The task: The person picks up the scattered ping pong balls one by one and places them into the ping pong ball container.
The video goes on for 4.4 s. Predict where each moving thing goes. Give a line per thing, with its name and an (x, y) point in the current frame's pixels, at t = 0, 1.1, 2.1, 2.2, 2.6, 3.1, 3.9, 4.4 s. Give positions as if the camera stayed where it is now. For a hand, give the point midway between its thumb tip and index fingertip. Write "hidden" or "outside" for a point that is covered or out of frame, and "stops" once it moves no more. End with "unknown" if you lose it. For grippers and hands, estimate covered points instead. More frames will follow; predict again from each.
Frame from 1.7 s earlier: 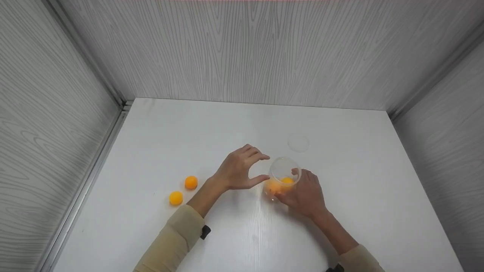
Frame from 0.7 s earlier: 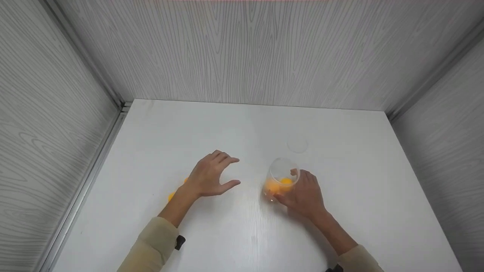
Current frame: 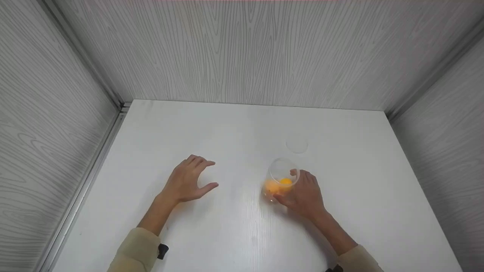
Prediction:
orange ping pong ball: (190, 184) (190, 184) (190, 184) (190, 184) (190, 184) (191, 185) (200, 182) (211, 179)
left hand: (213, 170) (193, 175) (189, 180) (189, 180) (189, 180) (190, 180) (199, 179) (210, 176)

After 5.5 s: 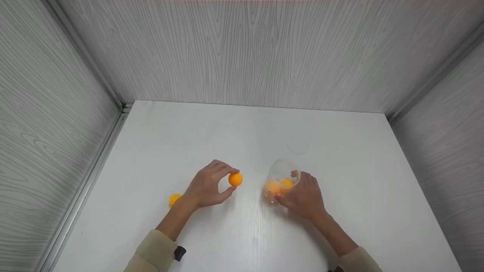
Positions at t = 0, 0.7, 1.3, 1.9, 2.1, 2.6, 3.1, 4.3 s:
orange ping pong ball: (235, 179) (254, 176) (270, 172) (281, 168) (282, 168) (284, 168) (278, 176) (278, 176)
left hand: (234, 176) (252, 173) (268, 169) (278, 165) (280, 166) (281, 165) (282, 165) (274, 167)

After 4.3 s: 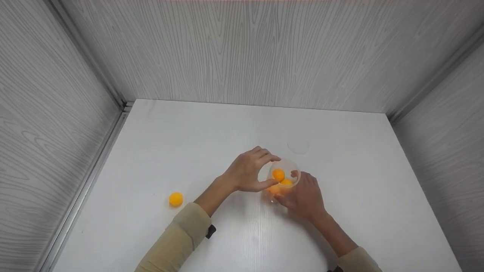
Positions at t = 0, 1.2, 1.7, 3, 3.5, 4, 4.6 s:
left hand: (275, 166) (241, 171) (225, 174) (187, 186) (180, 188) (178, 191) (178, 195)

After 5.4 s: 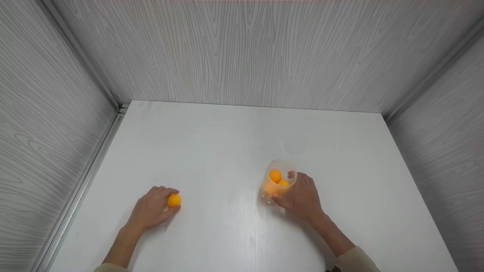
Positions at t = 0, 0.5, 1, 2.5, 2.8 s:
yellow-orange ping pong ball: (174, 200) (181, 197) (190, 194) (224, 183) (232, 183)
left hand: (176, 196) (182, 193) (191, 189) (225, 179) (233, 179)

